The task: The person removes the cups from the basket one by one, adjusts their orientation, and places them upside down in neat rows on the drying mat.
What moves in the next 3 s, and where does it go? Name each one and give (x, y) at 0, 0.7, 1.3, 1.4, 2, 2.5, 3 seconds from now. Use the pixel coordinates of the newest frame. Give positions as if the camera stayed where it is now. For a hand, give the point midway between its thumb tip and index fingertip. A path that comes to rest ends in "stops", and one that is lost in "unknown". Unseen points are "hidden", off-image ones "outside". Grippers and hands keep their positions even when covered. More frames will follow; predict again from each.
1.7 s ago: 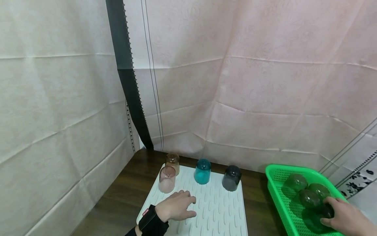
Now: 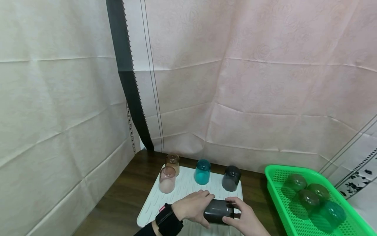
dark gray translucent cup: (219, 212) (219, 210) (216, 201) (214, 199) (201, 191) (198, 189) (199, 188)
left hand: (212, 214) (211, 210) (194, 202) (191, 200) (187, 201) stops
right hand: (222, 208) (219, 205) (216, 199) (214, 196) (198, 184) (193, 183) (198, 182)

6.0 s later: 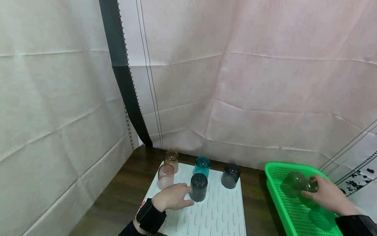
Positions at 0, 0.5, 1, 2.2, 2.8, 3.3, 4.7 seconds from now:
pink translucent cup: (303, 189) (281, 192) (226, 209) (219, 210) (229, 202) (232, 196) (229, 194)
left hand: (192, 200) (200, 200) (209, 207) (212, 211) (200, 201) (190, 200) (189, 203)
right hand: (303, 185) (279, 190) (233, 203) (221, 204) (229, 197) (230, 191) (224, 185)

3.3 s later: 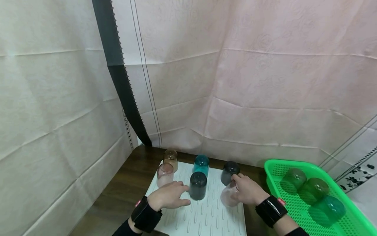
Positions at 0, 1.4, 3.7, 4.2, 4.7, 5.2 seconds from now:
teal translucent cup: (327, 211) hidden hidden (305, 194) (266, 200) (231, 210)
left hand: (189, 199) (188, 202) (189, 203) (190, 204) (194, 203) (201, 204)
right hand: (229, 190) (223, 184) unknown

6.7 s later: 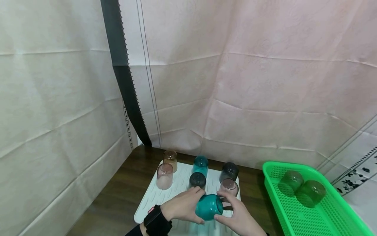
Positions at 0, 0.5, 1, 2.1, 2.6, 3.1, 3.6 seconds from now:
teal translucent cup: (209, 207) (184, 205) (168, 201) (159, 200) stops
left hand: (204, 209) (182, 206) (167, 201) (159, 200) (159, 198) (159, 197) (162, 187)
right hand: (213, 203) (223, 205) (230, 209) (232, 210) (233, 210) (235, 211) (250, 204)

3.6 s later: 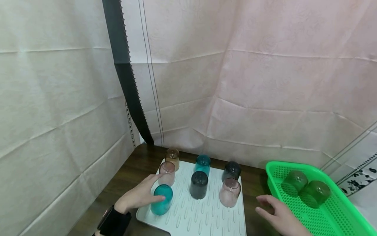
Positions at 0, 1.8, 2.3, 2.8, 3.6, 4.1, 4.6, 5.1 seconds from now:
amber translucent cup: (315, 194) hidden hidden hidden (308, 188) (266, 203) (233, 217) (224, 217)
left hand: (164, 186) (191, 215) (192, 217) (194, 218) (195, 217) (198, 213) (209, 212) (217, 214)

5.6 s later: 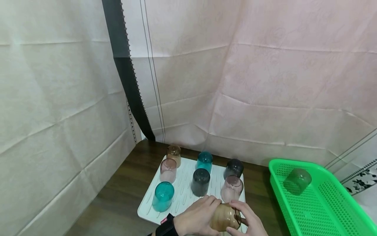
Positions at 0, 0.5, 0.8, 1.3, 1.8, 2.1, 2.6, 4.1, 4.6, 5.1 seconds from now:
amber translucent cup: (224, 217) (218, 213) (207, 208) (201, 204) (196, 206) (196, 205) (198, 207) stops
left hand: (220, 218) (214, 216) (206, 210) (200, 206) (197, 205) (197, 204) (199, 204) (191, 212) (190, 213) (190, 207)
right hand: (226, 214) (226, 214) (232, 217) (240, 222) (246, 224) (248, 224) (251, 224) unknown

